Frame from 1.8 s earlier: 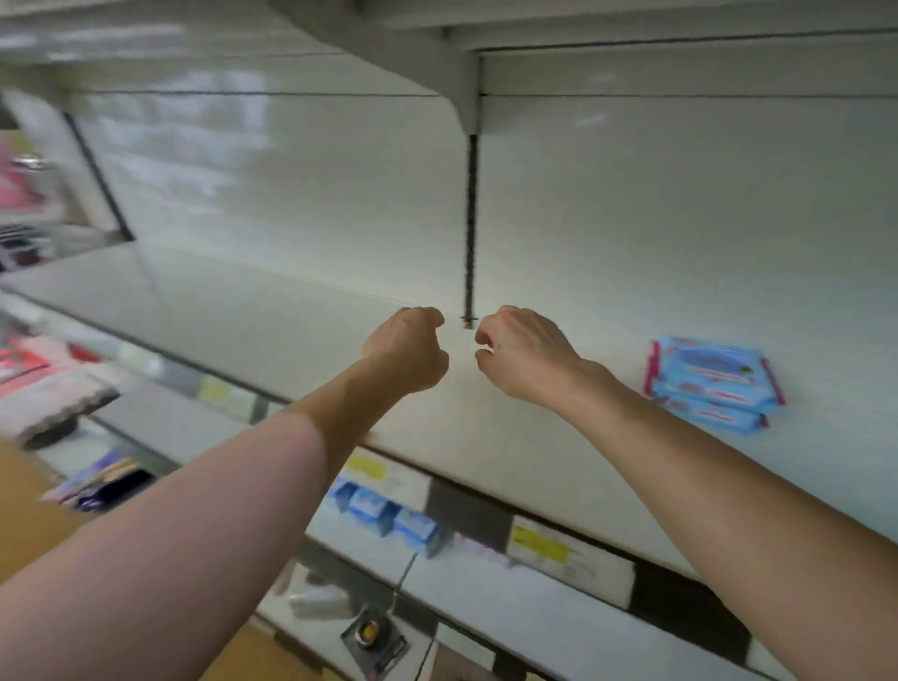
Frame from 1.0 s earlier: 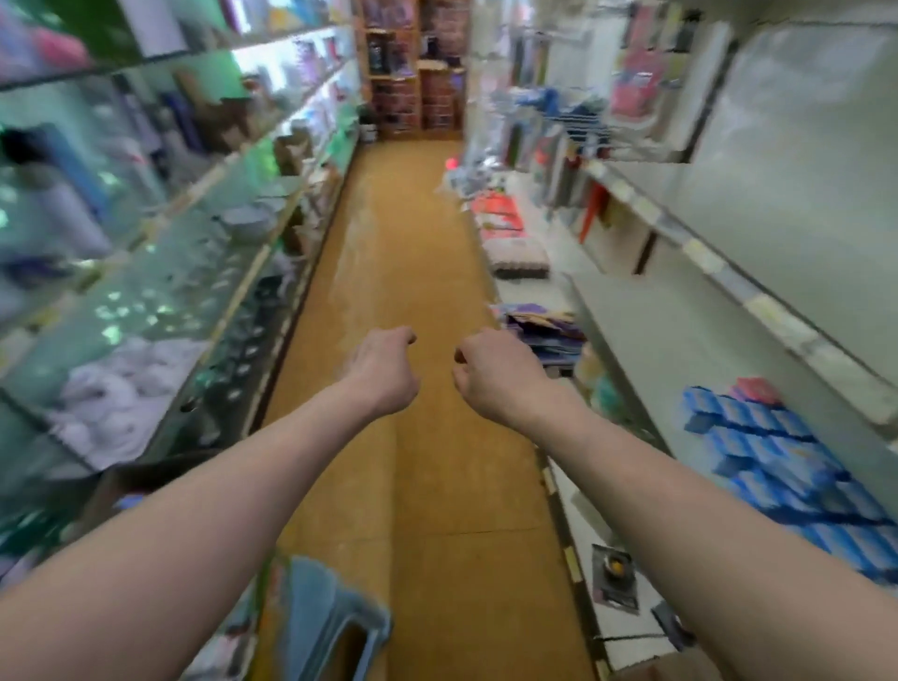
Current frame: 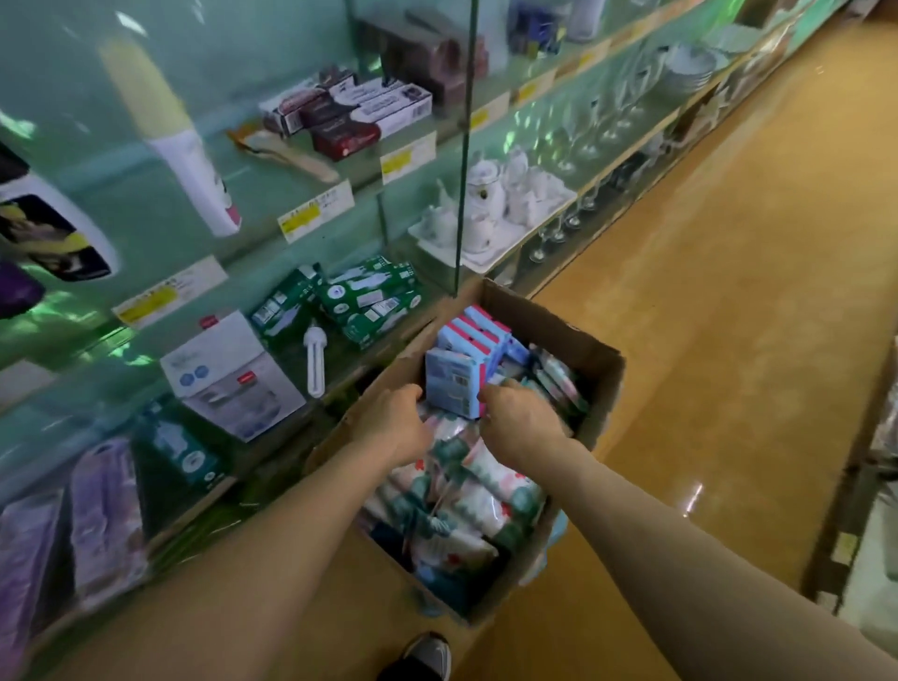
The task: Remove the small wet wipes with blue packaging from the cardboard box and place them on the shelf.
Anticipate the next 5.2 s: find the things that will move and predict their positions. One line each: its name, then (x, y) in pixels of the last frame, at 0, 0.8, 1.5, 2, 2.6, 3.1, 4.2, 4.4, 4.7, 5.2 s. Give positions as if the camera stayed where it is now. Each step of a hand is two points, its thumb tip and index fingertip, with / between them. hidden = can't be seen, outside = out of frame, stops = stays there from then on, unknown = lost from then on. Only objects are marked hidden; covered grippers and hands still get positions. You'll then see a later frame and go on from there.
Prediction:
small blue wet wipes pack: (452, 383) (444, 396) (461, 376) (842, 406) hidden hidden hidden hidden hidden hidden
small blue wet wipes pack: (464, 345) (449, 348) (498, 347) outside hidden hidden hidden hidden hidden hidden
left hand: (438, 421)/(421, 401) (444, 379)/(446, 395) (465, 367)/(465, 369) (884, 394)/(874, 403) unknown
right hand: (485, 411)/(483, 398) (465, 350)/(467, 343) (504, 358)/(519, 352) outside unknown

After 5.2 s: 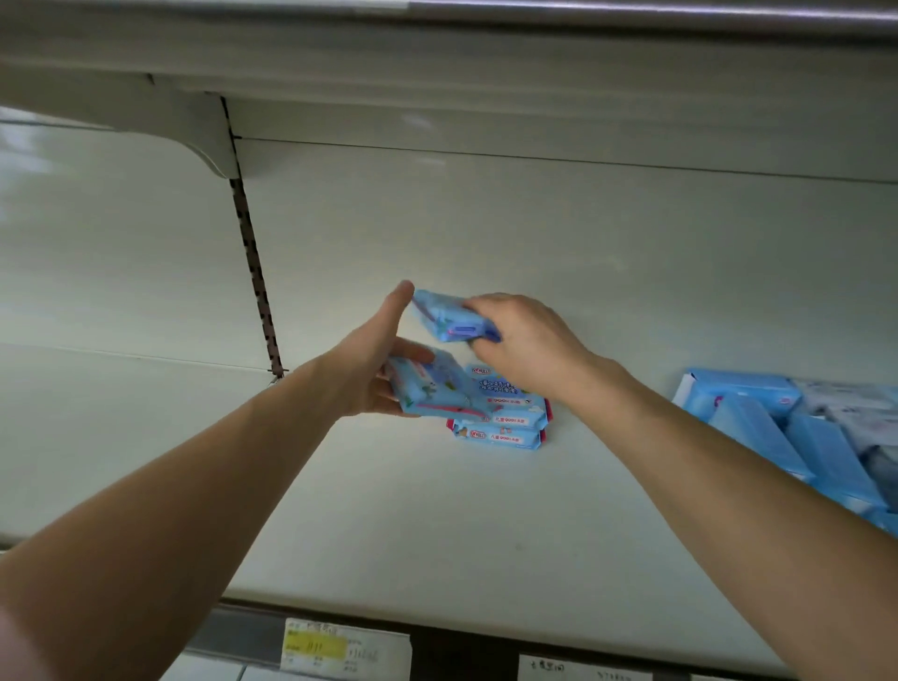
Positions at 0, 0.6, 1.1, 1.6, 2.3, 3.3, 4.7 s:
small blue wet wipes pack: (438, 386) (437, 432) (483, 402) (463, 389) (477, 368) (506, 342) (511, 367)
small blue wet wipes pack: (453, 316) (459, 383) (497, 321) (507, 354) (504, 396) (503, 403) (503, 403)
left hand: (419, 297)/(439, 360) (441, 360)/(453, 374) (482, 316)/(478, 362) (468, 335)/(453, 343) (445, 340)/(455, 331) (489, 346)/(491, 350) (472, 410)/(485, 335)
right hand: (478, 337)/(463, 325) (484, 337)/(480, 344) (494, 337)/(489, 336) (531, 357)/(537, 356) (551, 359)/(550, 358) (514, 342)/(508, 349) (530, 417)/(540, 338)

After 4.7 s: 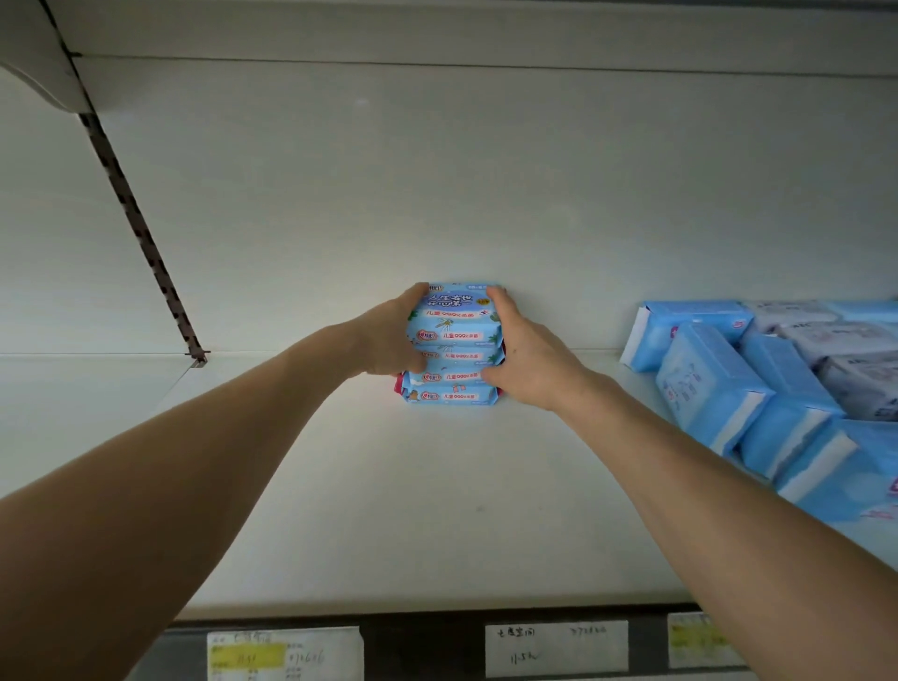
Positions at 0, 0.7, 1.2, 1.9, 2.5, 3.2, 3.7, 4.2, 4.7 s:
left hand: (420, 369)/(427, 287) (423, 291)/(454, 316) (444, 338)/(439, 289) (83, 443)/(98, 359) unknown
right hand: (484, 370)/(487, 283) (462, 309)/(449, 344) (468, 326)/(465, 294) (189, 407)/(185, 389) unknown

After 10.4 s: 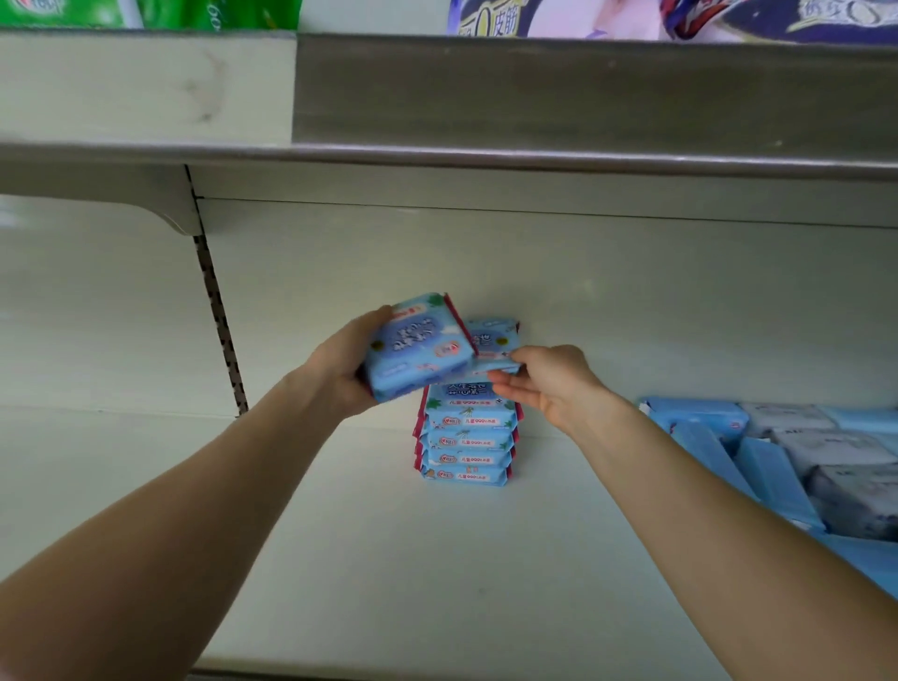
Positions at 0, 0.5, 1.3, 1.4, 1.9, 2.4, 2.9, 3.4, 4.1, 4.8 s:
small blue wet wipes pack: (418, 345) (437, 370) (455, 333) (454, 329) (470, 350) (479, 361) (475, 361) (472, 361) stops
small blue wet wipes pack: (492, 347) (493, 395) (468, 407) stops
left hand: (394, 318)/(414, 330) (430, 337)/(430, 356) (422, 340)/(426, 345) (410, 335)/(416, 336) (447, 332)/(436, 342) (464, 414)/(466, 357) (470, 370)/(445, 343) (428, 344)/(473, 393) (444, 347)/(464, 389) (439, 354)/(475, 408)
right hand: (511, 359)/(505, 361) (513, 389)/(517, 398) (484, 320)/(486, 346) (500, 310)/(496, 331) (497, 361)/(509, 371) (497, 396)/(499, 347) (482, 389)/(496, 346) (504, 345)/(458, 408) (491, 335)/(464, 388) (492, 344)/(457, 403)

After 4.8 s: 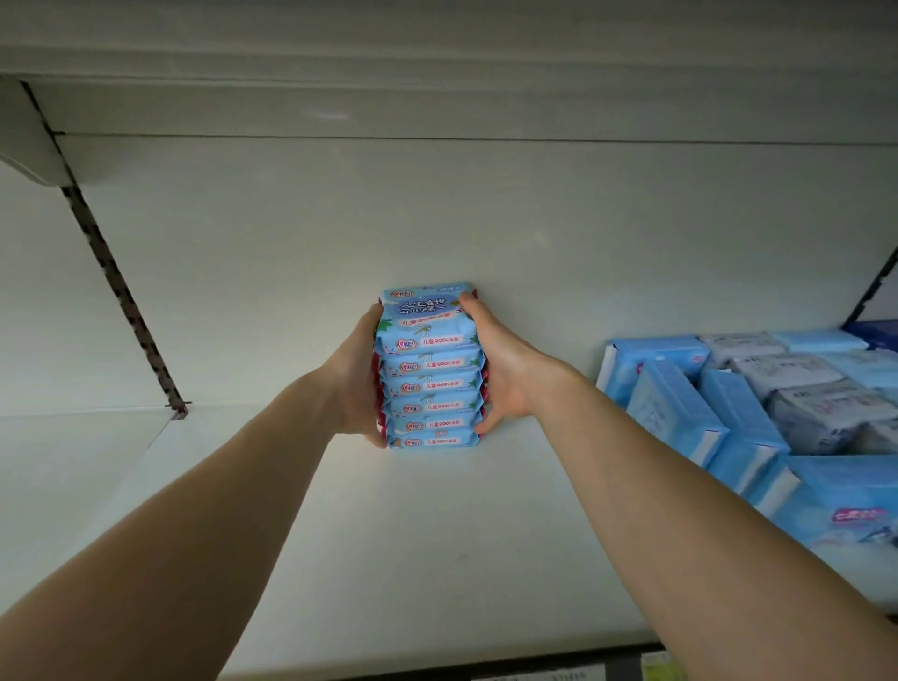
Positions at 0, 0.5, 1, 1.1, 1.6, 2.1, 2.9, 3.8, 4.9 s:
left hand: (394, 313)/(440, 368) (344, 331)/(327, 363) (34, 495)/(20, 525) outside unknown
right hand: (453, 296)/(420, 364) (417, 304)/(430, 287) (118, 516)/(134, 448) outside unknown

